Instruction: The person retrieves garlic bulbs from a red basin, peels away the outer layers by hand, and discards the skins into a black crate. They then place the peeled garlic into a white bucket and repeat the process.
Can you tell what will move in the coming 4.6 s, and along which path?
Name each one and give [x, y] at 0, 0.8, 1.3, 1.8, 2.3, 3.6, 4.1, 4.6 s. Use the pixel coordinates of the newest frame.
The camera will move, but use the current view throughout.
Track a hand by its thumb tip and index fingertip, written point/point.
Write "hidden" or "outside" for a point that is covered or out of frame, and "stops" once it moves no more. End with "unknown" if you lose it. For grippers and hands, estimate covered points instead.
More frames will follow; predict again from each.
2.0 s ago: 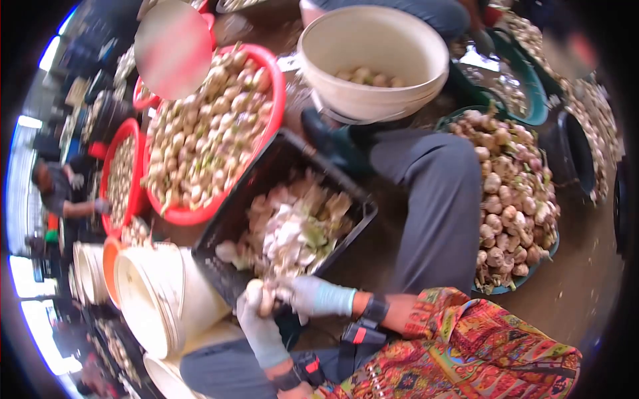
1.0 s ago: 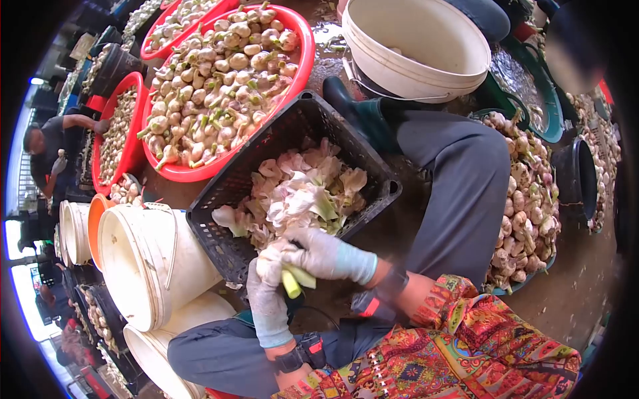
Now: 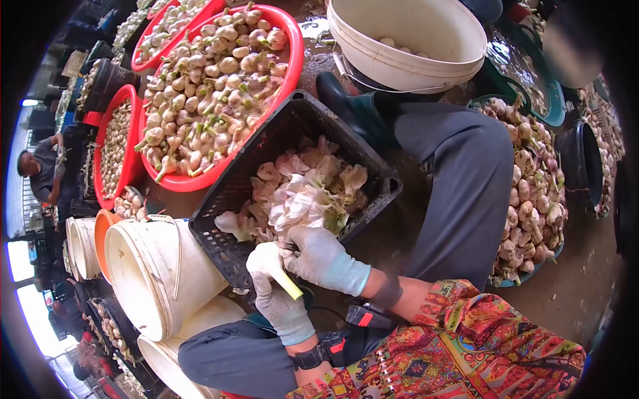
garlic bulb with green stem: [268, 262] [262, 261] [145, 349] hidden hidden hidden hidden hidden
small dark-handled knife: [289, 246] [325, 208] hidden hidden hidden hidden hidden hidden
left hand: [252, 277]/[260, 251] [266, 277]/[269, 257] [157, 357]/[150, 342] [255, 81]/[251, 80] [214, 126]/[231, 125] unknown
right hand: [282, 254]/[289, 246] [311, 211]/[315, 203] [302, 218]/[303, 212] [295, 210]/[295, 203] [293, 200]/[291, 174] unknown

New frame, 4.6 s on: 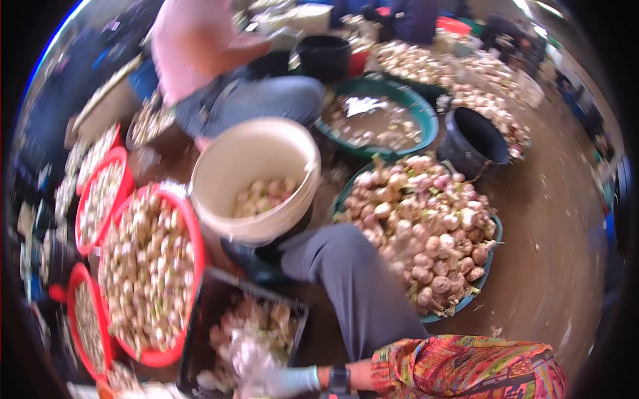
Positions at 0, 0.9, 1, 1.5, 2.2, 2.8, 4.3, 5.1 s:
garlic bulb with green stem: hidden outside outside [239, 392] [239, 393] [229, 397] hidden hidden
pinkish garlic bulb with green stem: hidden hidden hidden hidden hidden hidden [187, 287] [221, 389]
small dark-handled knife: hidden hidden [248, 386] [252, 373] hidden hidden hidden hidden
left hand: outside/[242, 390] outside outside/[225, 398] outside/[229, 391] outside/[246, 391] outside/[239, 397] [193, 293]/[183, 281] [195, 384]/[217, 385]
right hand: [251, 396]/[247, 394] [244, 373]/[239, 360] [242, 397]/[243, 386] [243, 383]/[244, 374] [243, 360]/[245, 357] [251, 363]/[254, 358] [244, 356]/[236, 354] [243, 385]/[220, 366]

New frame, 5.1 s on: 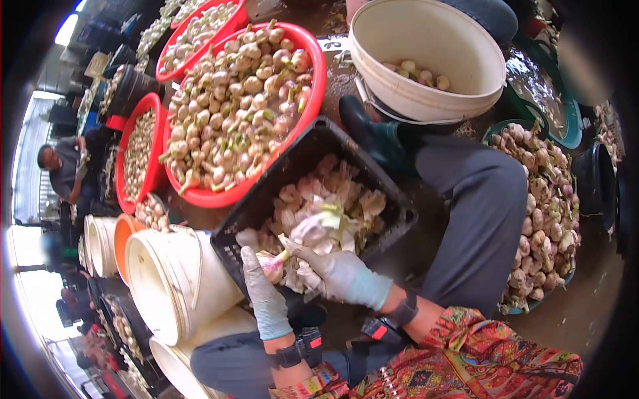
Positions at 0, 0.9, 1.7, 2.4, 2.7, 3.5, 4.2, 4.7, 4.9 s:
pinkish garlic bulb with green stem: [271, 265] [289, 298] [293, 293] [279, 288] [289, 278] [284, 289] [295, 280] [289, 283] [284, 286]
small dark-handled knife: hidden hidden [313, 279] [307, 277] hidden hidden hidden hidden [313, 254]
left hand: [242, 249]/[267, 259] [270, 284]/[281, 293] [293, 289]/[291, 276] [277, 294]/[269, 279] [289, 286]/[281, 273] [285, 298]/[275, 283] [294, 286]/[285, 274] [286, 287]/[279, 279] [271, 297]/[274, 281]
right hand: [303, 274]/[289, 240] [296, 299]/[291, 287] [303, 288]/[307, 280] [292, 292]/[303, 279] [304, 274]/[311, 265] [296, 283]/[307, 275] [306, 272]/[316, 265] [297, 282]/[305, 271] [306, 254]/[311, 248]

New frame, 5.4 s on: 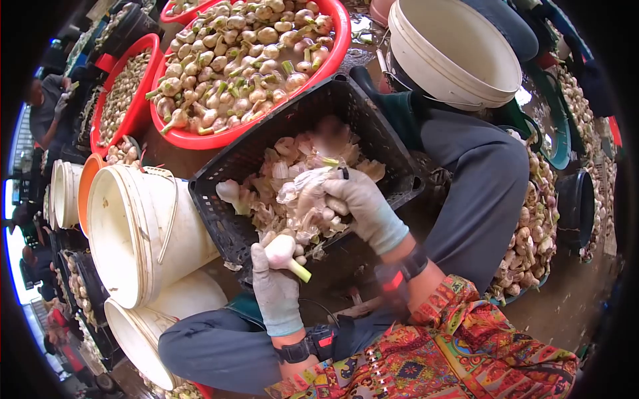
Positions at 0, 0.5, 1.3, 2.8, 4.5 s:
pinkish garlic bulb with green stem: [281, 252] [274, 250] [264, 253] hidden hidden
small dark-handled knife: [338, 175] [319, 207] [307, 227] hidden hidden
left hand: [250, 248]/[273, 233] [237, 246]/[272, 233] [228, 249]/[271, 236] [261, 52]/[262, 51] [248, 245]/[283, 242]
right hand: [327, 188]/[321, 191] [302, 215]/[308, 210] [294, 237]/[292, 222] [309, 206]/[311, 201] [304, 263]/[300, 248]

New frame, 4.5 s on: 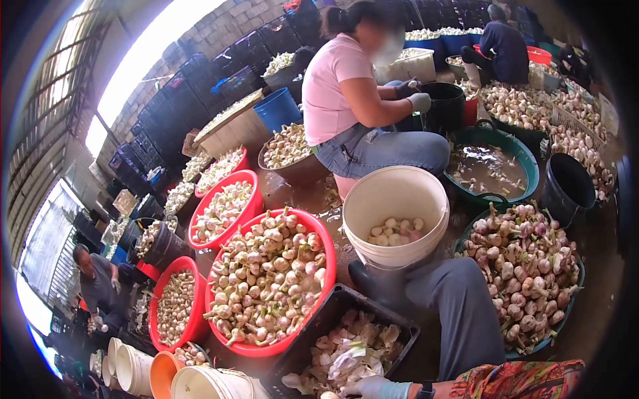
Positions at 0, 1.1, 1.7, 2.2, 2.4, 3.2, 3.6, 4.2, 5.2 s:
garlic bulb with green stem: hidden hidden hidden hidden hidden hidden [319, 276] [302, 299] [332, 396]
small dark-handled knife: hidden hidden hidden [350, 375] [367, 358] hidden hidden hidden hidden
left hand: outside/[333, 398] outside/[322, 394] [335, 396]/[329, 388] [338, 397]/[335, 392] outside/[337, 392] outside [309, 277]/[308, 281] [303, 301]/[299, 296] outside/[320, 393]
right hand: outside/[344, 398] [357, 368]/[356, 353] [349, 387]/[353, 381] [345, 378]/[344, 373] [357, 351]/[353, 353] [349, 372]/[350, 368] [346, 371]/[347, 369] [349, 360]/[344, 338] [349, 396]/[342, 390]

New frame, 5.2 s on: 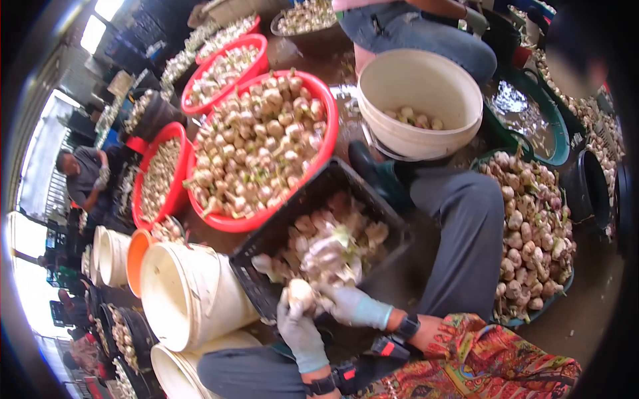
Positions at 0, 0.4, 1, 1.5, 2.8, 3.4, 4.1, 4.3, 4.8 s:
garlic bulb with green stem: [301, 295] [305, 292] [304, 295] [297, 296] [298, 289] [212, 327] hidden hidden hidden
garlic bulb with green stem: hidden hidden hidden hidden hidden hidden [295, 127] [296, 125] [276, 207]
small dark-handled knife: hidden [329, 282] [327, 276] [325, 282] [326, 263] hidden hidden hidden hidden
left hand: [296, 303]/[289, 288] [293, 302]/[298, 287] [291, 299]/[294, 286] [282, 304]/[287, 287] [293, 302]/[303, 293] [213, 341]/[221, 332] [280, 151]/[276, 149] [298, 131]/[281, 140] [254, 211]/[270, 210]
right hand: [320, 299]/[313, 289] [322, 290]/[325, 281] [319, 281]/[323, 279] [309, 296]/[316, 290] [316, 269]/[316, 262] [318, 274]/[315, 262] [323, 269]/[325, 266] [323, 252]/[323, 254] [318, 254]/[316, 226]

